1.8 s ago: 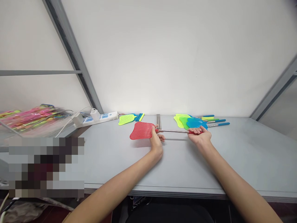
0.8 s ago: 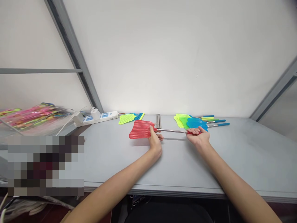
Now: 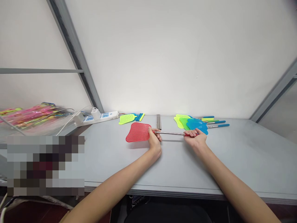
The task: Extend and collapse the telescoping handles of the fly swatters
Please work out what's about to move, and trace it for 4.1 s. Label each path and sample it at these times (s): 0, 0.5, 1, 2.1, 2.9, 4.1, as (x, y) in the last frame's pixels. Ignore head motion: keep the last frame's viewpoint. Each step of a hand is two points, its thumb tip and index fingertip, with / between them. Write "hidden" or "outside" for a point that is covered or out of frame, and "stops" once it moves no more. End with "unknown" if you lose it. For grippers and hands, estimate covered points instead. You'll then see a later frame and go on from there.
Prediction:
left hand: (150, 126)/(159, 132) (155, 125)/(161, 130) (162, 126)/(165, 130) (163, 129)/(167, 134) (163, 129)/(165, 136) (164, 125)/(163, 137)
right hand: (194, 129)/(198, 135) (197, 129)/(200, 134) (198, 129)/(201, 136) (193, 127)/(197, 135) (186, 123)/(189, 126) (181, 128)/(186, 136)

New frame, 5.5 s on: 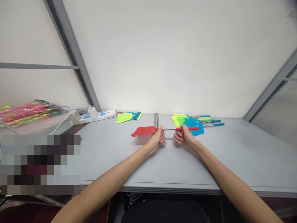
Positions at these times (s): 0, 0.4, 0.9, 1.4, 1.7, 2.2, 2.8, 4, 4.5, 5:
red fly swatter: (165, 129) (165, 129) (167, 130) (166, 132) (168, 129) (168, 133) (167, 135) (167, 136) stops
left hand: (163, 124)/(162, 136) (163, 124)/(163, 135) (163, 124)/(164, 135) (173, 128)/(175, 141) (169, 126)/(169, 126) (171, 136)/(163, 140) (173, 138)/(165, 142) (169, 137)/(172, 138) stops

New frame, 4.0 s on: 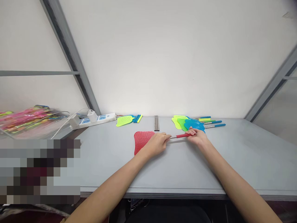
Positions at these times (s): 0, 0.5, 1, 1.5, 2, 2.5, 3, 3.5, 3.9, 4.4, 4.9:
red fly swatter: (167, 138) (167, 138) (166, 139) (166, 139) (167, 139) (169, 139) (177, 130) (175, 133) stops
left hand: (169, 140)/(172, 140) (168, 140)/(172, 140) (167, 139)/(171, 140) (168, 138)/(171, 141) (168, 139)/(171, 142) (173, 141)/(178, 138) (156, 124)/(154, 119) (164, 131)/(152, 123) (166, 133)/(150, 123) stops

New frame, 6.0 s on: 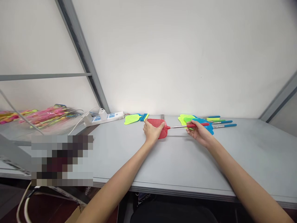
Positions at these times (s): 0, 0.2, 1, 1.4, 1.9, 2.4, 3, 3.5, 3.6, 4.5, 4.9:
red fly swatter: (175, 127) (176, 127) (177, 128) (185, 129) (187, 125) (184, 127) stops
left hand: (164, 123)/(148, 118) (164, 123)/(148, 118) (156, 120)/(152, 120) (157, 122)/(159, 126) (168, 125)/(160, 119) (173, 129)/(158, 118) (173, 131)/(158, 119) (176, 135)/(159, 119) (176, 135)/(159, 118) (171, 128)/(156, 117) (174, 134)/(158, 117)
right hand: (192, 121)/(190, 123) (189, 122)/(186, 124) (190, 122)/(186, 125) (199, 121)/(197, 125) (203, 121)/(201, 124) (200, 121)/(197, 124) (198, 120)/(196, 124) stops

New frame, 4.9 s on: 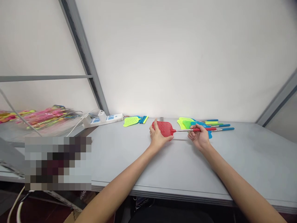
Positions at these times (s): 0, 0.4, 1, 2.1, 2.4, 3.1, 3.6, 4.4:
red fly swatter: (181, 131) (185, 129) (193, 131) (193, 132) (192, 132) (192, 131) (193, 131) (188, 133)
left hand: (173, 137)/(157, 120) (173, 139)/(161, 118) (172, 139)/(173, 129) (173, 141)/(171, 127) (174, 141)/(166, 124) (167, 135)/(167, 124) (168, 139)/(171, 125) (170, 132)/(164, 124)
right hand: (196, 124)/(194, 128) (201, 123)/(198, 127) (208, 125)/(207, 129) (207, 128)/(207, 130) (205, 129)/(205, 130) (204, 129)/(205, 130) (206, 127)/(205, 130) (201, 131)/(201, 132)

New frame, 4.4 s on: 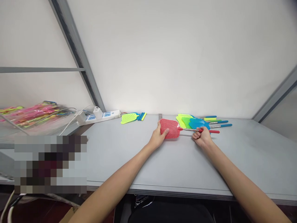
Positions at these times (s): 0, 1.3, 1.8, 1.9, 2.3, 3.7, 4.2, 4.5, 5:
red fly swatter: (187, 129) hidden (203, 125) (201, 122) stops
yellow-green fly swatter head: (129, 118) (129, 118) (128, 116) (128, 117) (128, 116) (144, 139) (146, 133) (148, 131) (150, 134)
telescoping metal rod: (162, 120) (162, 120) (162, 120) (162, 120) (162, 120) (174, 134) (176, 135) (178, 121) (179, 130)
left hand: (169, 129)/(163, 120) (143, 119)/(145, 117) (134, 119)/(134, 115) (133, 120)/(133, 114) (131, 120)/(133, 114) (150, 150)/(149, 135) (152, 143)/(153, 125) (155, 139)/(154, 120) (155, 142)/(157, 125)

